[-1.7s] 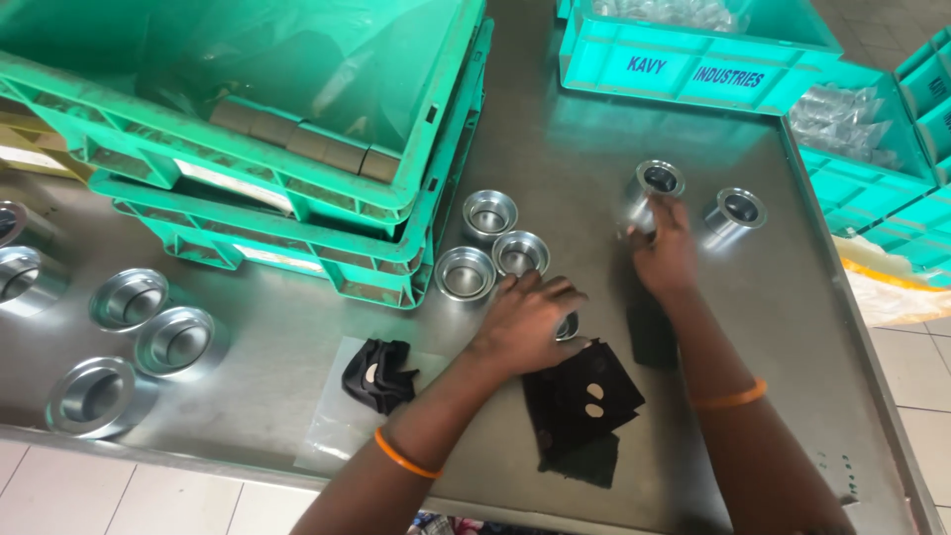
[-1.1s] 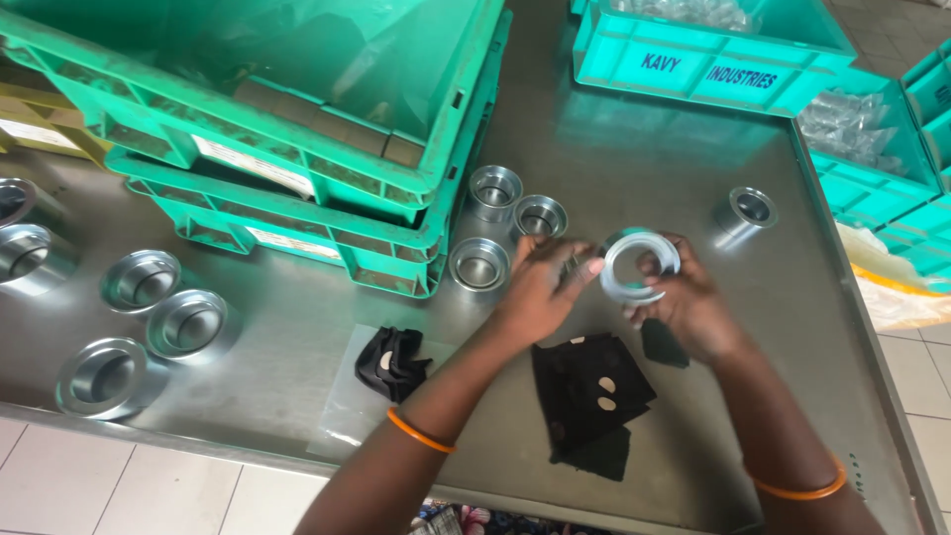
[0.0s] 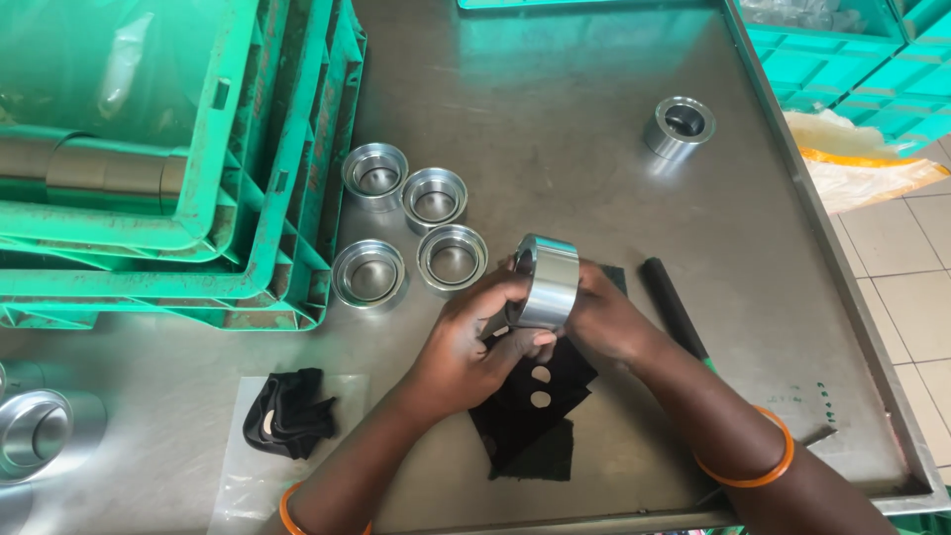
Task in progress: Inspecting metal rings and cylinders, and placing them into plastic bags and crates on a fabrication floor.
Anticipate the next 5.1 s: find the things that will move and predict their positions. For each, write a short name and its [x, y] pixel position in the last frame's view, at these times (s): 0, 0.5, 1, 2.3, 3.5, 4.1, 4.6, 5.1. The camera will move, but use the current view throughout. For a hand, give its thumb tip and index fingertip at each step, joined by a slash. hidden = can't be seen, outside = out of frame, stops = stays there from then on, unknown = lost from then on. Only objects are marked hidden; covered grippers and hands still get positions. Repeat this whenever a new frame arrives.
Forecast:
shiny metal ring: [545, 282] [528, 279] [520, 273] [477, 306] [458, 298] [469, 307] [493, 320] [445, 287]
shiny metal ring: [679, 126] [679, 126] [679, 126] [679, 126] [679, 126] [679, 126] [678, 138] [562, 239]
left hand: [550, 338]/[539, 302] [525, 318]/[531, 292] [473, 262]/[507, 257] [446, 245]/[487, 217] [415, 242]/[452, 231] [452, 256]/[477, 263] [522, 330]/[495, 301] [505, 259]/[480, 223]
right hand: [532, 296]/[512, 272] [556, 261]/[525, 229] [560, 245]/[518, 227] [479, 435]/[451, 355] [477, 382]/[458, 339] [528, 337]/[518, 332] [642, 172]/[680, 137] [578, 246]/[565, 209]

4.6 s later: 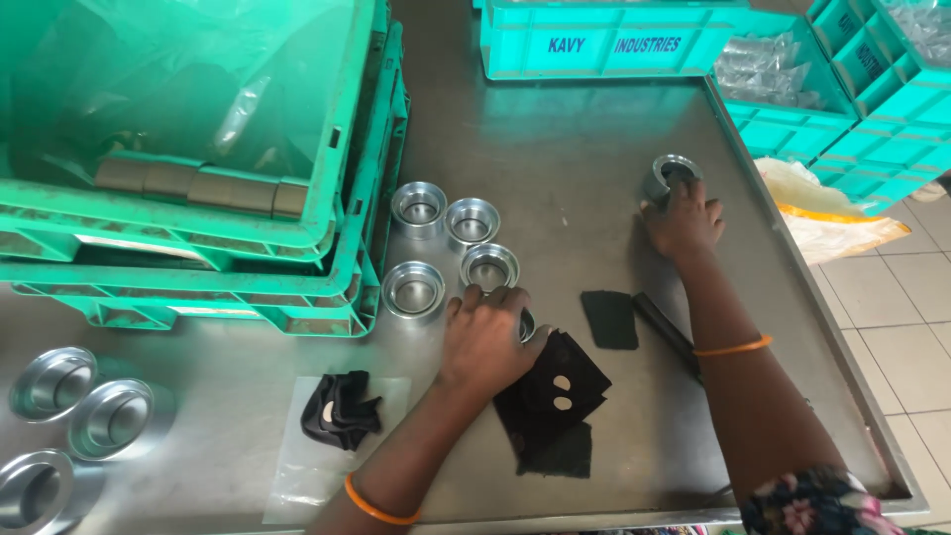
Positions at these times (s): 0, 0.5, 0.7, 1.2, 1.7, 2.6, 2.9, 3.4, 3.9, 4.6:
shiny metal ring: [519, 322] [478, 291] [462, 278] [462, 278] [462, 278] [462, 278] [462, 278] [462, 278] [462, 278] hidden
shiny metal ring: [673, 178] [581, 250] [549, 291] [569, 275] [565, 277] [537, 280] [523, 274] [507, 267] [504, 293] [499, 284]
left hand: [543, 333]/[520, 307] [532, 267]/[511, 238] [547, 291]/[562, 289] [573, 329]/[569, 297] [568, 325]/[570, 294] [510, 273]/[535, 281] [477, 257]/[506, 269] [450, 245]/[516, 253] [471, 252]/[511, 247] [548, 318]/[471, 242]
right hand: [643, 207]/[675, 179] [592, 259]/[581, 229] [574, 271]/[544, 246] [552, 296]/[537, 265] [569, 275]/[547, 240] [564, 253]/[529, 257] [521, 316]/[519, 257] [517, 320]/[506, 282] [504, 377]/[480, 315] [555, 282]/[516, 288]

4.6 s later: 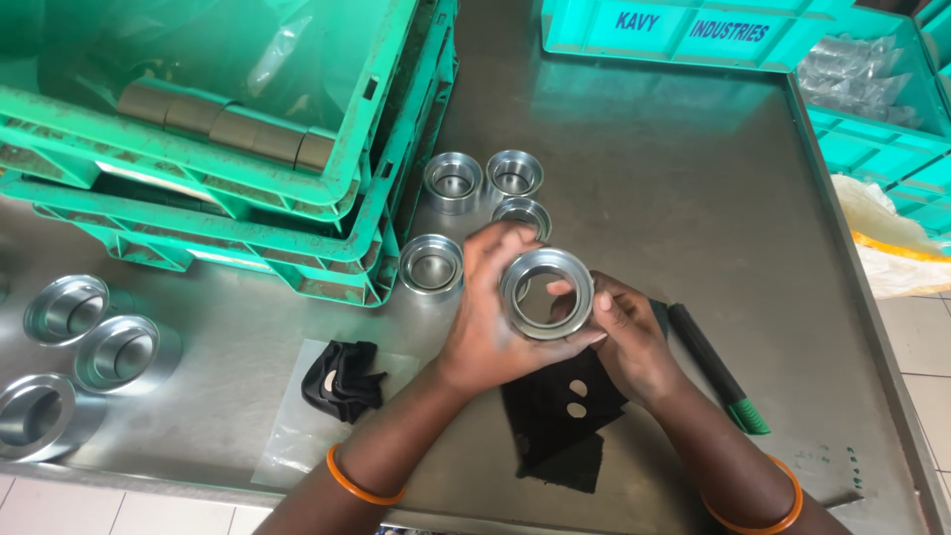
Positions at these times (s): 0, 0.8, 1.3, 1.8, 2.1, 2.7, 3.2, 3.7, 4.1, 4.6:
shiny metal ring: [522, 220] [522, 220] [522, 220] [522, 220] [532, 205] [516, 173] [612, 131] [480, 96] [317, 51] [317, 51]
shiny metal ring: hidden hidden hidden [502, 252] [516, 228] outside hidden hidden hidden hidden
shiny metal ring: [545, 293] [534, 293] [517, 298] [504, 268] [496, 249] outside hidden hidden hidden hidden
shiny metal ring: [452, 180] [452, 180] [452, 180] [452, 180] [452, 180] [452, 180] [452, 180] [452, 180] [452, 180] [511, 197]
shiny metal ring: [514, 175] [514, 175] [514, 175] [514, 175] [514, 175] [513, 144] [570, 154] outside outside outside
shiny metal ring: [431, 265] [431, 265] [431, 265] [431, 265] [431, 265] [431, 265] [431, 265] [431, 265] [431, 237] [419, 149]
left hand: [591, 335]/[522, 242] [563, 340]/[556, 216] [538, 335]/[558, 227] [529, 294]/[544, 243] [519, 298]/[550, 227] outside [177, 27]/[140, 24] outside [454, 280]/[451, 222] [446, 146]/[421, 50]
right hand: [604, 295]/[558, 293] [563, 327]/[559, 317] [546, 323]/[540, 294] [564, 256]/[545, 217] [554, 251]/[541, 219] [492, 195]/[516, 168] [582, 158]/[591, 149] [322, 61]/[248, 9] [304, 15]/outside [504, 182]/[488, 177]

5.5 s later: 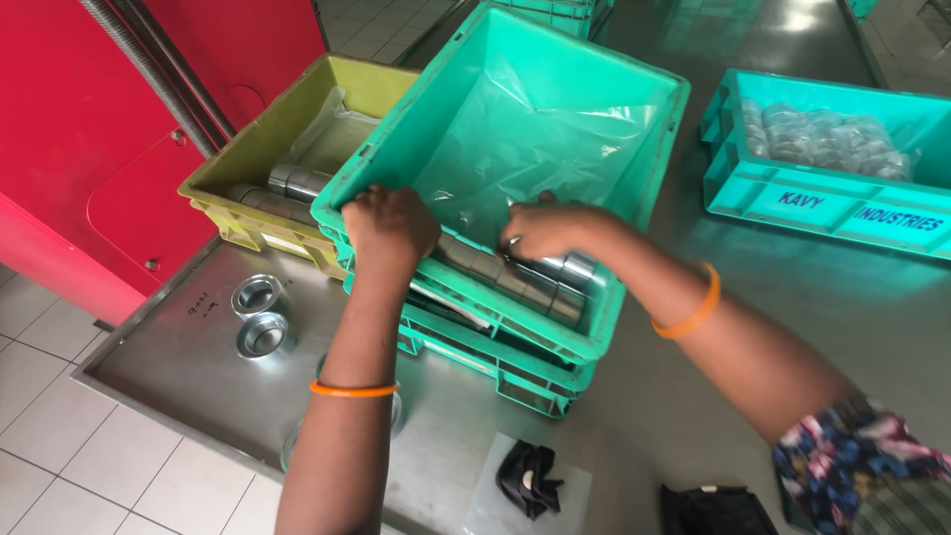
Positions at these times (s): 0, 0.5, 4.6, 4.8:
left hand: [418, 218]/[406, 215] [419, 210]/[401, 222] outside/[702, 488] [784, 482]/[741, 430]
right hand: [516, 260]/[500, 252] [543, 335]/[545, 325] outside outside

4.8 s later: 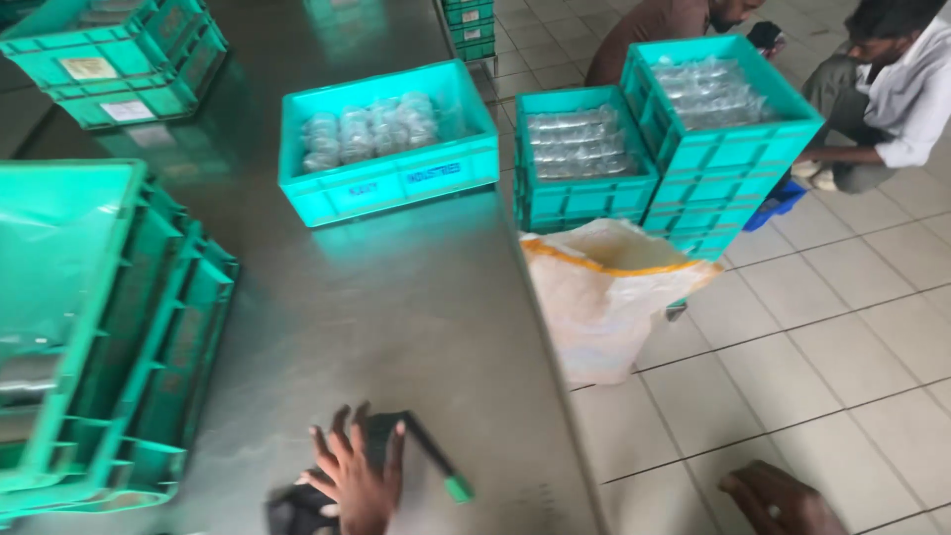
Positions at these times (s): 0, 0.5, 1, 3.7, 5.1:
left hand: [397, 434]/[353, 410] [418, 419]/[402, 416] unknown
right hand: [718, 483]/[724, 485] [729, 435]/[722, 425] [697, 331]/[683, 320] [508, 83]/[487, 88] [505, 133]/[484, 115]

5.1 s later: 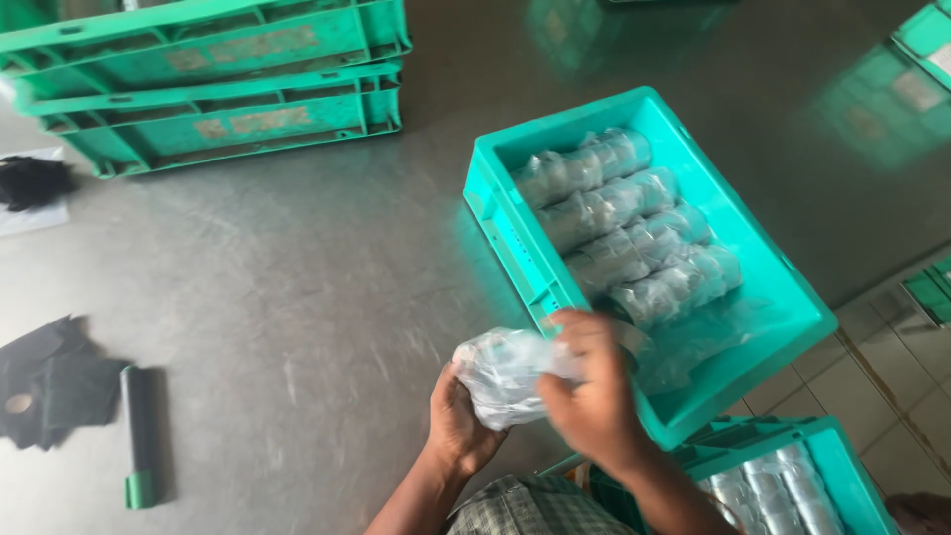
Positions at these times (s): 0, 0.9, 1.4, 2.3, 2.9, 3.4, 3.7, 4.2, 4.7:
short steel ring: [498, 379] [344, 301] [357, 302] stops
short steel ring: hidden [648, 309] [504, 385] [437, 372] [374, 343] stops
short steel ring: hidden hidden hidden hidden [624, 291] [651, 313] [543, 365] [496, 382] [479, 336]
clear plastic bag: [517, 374] [685, 416] [567, 479] [713, 358] [674, 392] [719, 406] [593, 457] [537, 437] [714, 370]
left hand: [455, 346]/[503, 340] [434, 336]/[426, 302] [483, 409]/[482, 352] [470, 383]/[456, 366] [391, 388]/[394, 360] [492, 371]/[512, 359] [509, 338]/[545, 318] [452, 351]/[507, 352] [484, 331]/[479, 331]
right hand: [554, 368]/[563, 323] [666, 330]/[664, 312] [509, 411]/[494, 384] [656, 285]/[668, 260] [646, 328]/[637, 329] [664, 329]/[659, 289] [554, 369]/[572, 332] [507, 428]/[525, 381] [669, 320]/[673, 278]

